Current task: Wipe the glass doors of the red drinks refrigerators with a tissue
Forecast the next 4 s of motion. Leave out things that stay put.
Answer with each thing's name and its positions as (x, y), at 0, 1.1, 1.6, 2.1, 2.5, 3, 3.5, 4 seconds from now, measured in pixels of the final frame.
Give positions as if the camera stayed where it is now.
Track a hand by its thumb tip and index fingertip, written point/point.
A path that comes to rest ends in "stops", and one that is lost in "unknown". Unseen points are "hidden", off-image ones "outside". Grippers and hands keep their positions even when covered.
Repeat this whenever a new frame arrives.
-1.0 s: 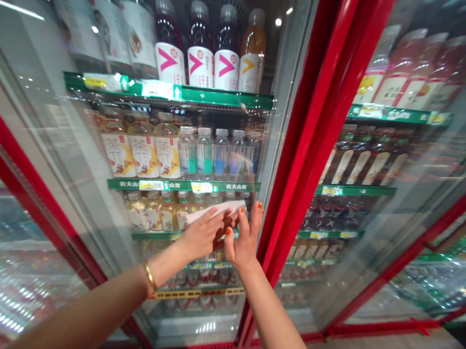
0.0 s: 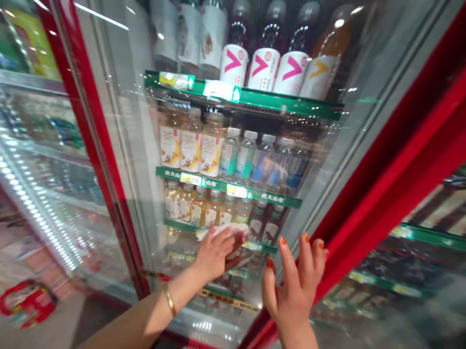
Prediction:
white tissue: (229, 233) (144, 194) (145, 187) (153, 181) (137, 194) (168, 192) (203, 199) (223, 198)
left hand: (237, 240)/(236, 215) (173, 205)/(147, 186) (175, 199)/(145, 180) (179, 197)/(151, 175) (168, 206)/(140, 185) (197, 208)/(173, 185) (226, 217)/(226, 196) (241, 217)/(249, 197)
right hand: (271, 261)/(282, 245) (239, 225)/(244, 210) (238, 225)/(243, 209) (238, 225)/(243, 209) (236, 225)/(243, 209) (249, 232)/(255, 217) (258, 243)/(269, 224) (258, 264)/(278, 245)

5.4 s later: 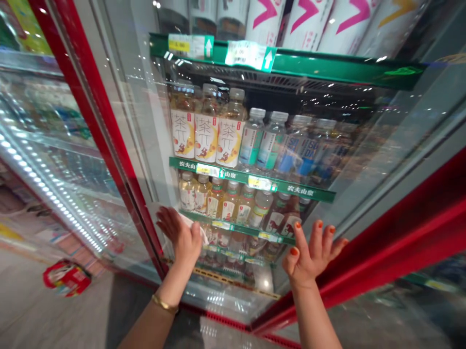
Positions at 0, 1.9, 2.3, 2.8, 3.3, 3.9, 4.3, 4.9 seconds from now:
white tissue: (180, 222) hidden (169, 201) (202, 202) (221, 186) (256, 183) (179, 177) (237, 199)
right hand: (295, 247)/(297, 226) (254, 210)/(256, 190) (254, 209)/(254, 188) (253, 208)/(253, 188) (288, 221)/(307, 204) (290, 222)/(309, 205) stops

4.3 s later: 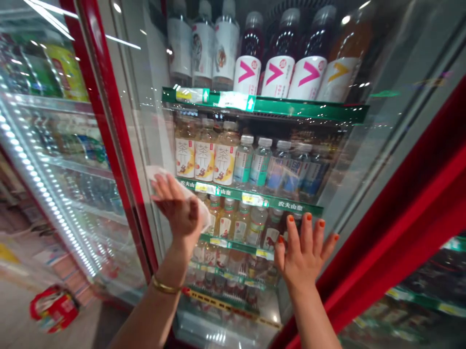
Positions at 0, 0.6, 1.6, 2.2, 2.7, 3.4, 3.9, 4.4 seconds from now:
white tissue: (181, 195) (230, 215) (245, 230) (244, 228) (258, 221) (283, 209) (301, 229) (305, 220)
left hand: (203, 206)/(179, 184) (239, 228)/(226, 200) (250, 233)/(253, 212) (261, 232)/(271, 210) unknown
right hand: (281, 237)/(291, 220) (282, 237)/(291, 220) (280, 237)/(291, 219) (290, 257)/(319, 241) (293, 266)/(321, 249) (262, 224)/(276, 202) (268, 227)/(280, 210) (275, 223)/(308, 213)

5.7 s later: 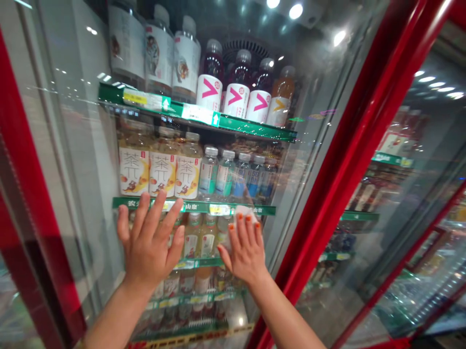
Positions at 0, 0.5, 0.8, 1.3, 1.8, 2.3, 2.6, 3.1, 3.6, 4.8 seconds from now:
white tissue: (247, 223) (245, 226) (186, 212) (171, 212) (195, 245) (200, 261) (236, 237) (219, 236) (211, 228) (257, 239)
left hand: (180, 225)/(178, 202) (166, 232)/(156, 211) (138, 240)/(120, 217) (137, 255)/(114, 233) (139, 245)/(134, 224) (150, 237)/(138, 212) (150, 240)/(139, 215) (150, 241)/(140, 216) (164, 239)/(144, 217) (154, 240)/(141, 217)
right hand: (222, 239)/(235, 218) (224, 237)/(232, 216) (170, 231)/(163, 204) (158, 230)/(153, 201) (184, 256)/(187, 234) (186, 267)/(186, 246) (212, 247)/(230, 232) (198, 248)/(215, 232) (193, 245)/(211, 228) (236, 242)/(261, 231)

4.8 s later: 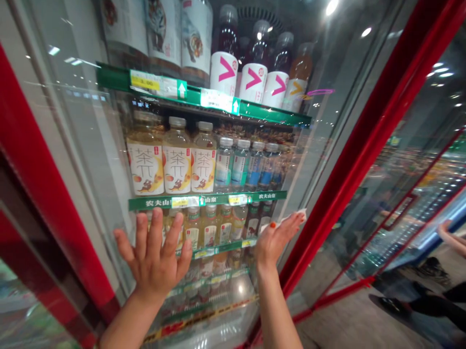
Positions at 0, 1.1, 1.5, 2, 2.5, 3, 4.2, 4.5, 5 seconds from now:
white tissue: (282, 223) (260, 203) (296, 188) (281, 160) (259, 140) (197, 139) (263, 205) (301, 186) (299, 181)
left hand: (186, 238)/(179, 219) (188, 236)/(179, 219) (187, 236)/(177, 222) (186, 242)/(163, 229) (185, 242)/(163, 231) (179, 245)/(162, 236) (204, 238)/(203, 218) (236, 211)/(237, 183) (234, 212)/(238, 185)
right hand: (261, 228)/(287, 215) (237, 220)/(258, 200) (272, 199)/(297, 180) (248, 184)/(268, 156) (231, 171)/(238, 133) (183, 181)/(163, 144) (235, 225)/(236, 205) (274, 194)/(302, 173) (264, 196)/(296, 169)

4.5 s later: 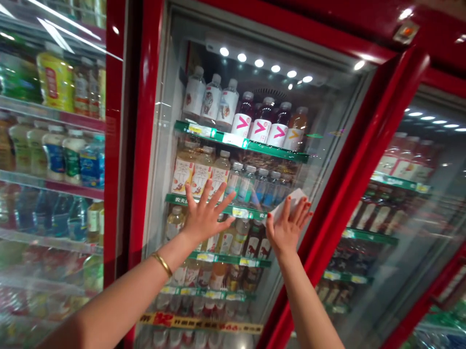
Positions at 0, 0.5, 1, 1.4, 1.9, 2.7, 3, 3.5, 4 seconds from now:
white tissue: (288, 206) (286, 201) (286, 192) (295, 200) (301, 197) (259, 227) (262, 185) (232, 202) (232, 199)
left hand: (234, 216)/(236, 192) (232, 216)/(236, 193) (232, 216)/(236, 193) (233, 216)/(236, 193) (233, 216)/(236, 193) (203, 213)/(204, 192) (203, 213)/(204, 192) (203, 213)/(203, 192) (204, 213)/(195, 188)
right hand: (267, 210)/(288, 195) (260, 209)/(282, 191) (254, 205)/(273, 184) (268, 209)/(284, 193) (271, 202)/(286, 184) (237, 228)/(240, 209) (242, 197)/(254, 177) (220, 208)/(214, 187) (217, 202)/(205, 182)

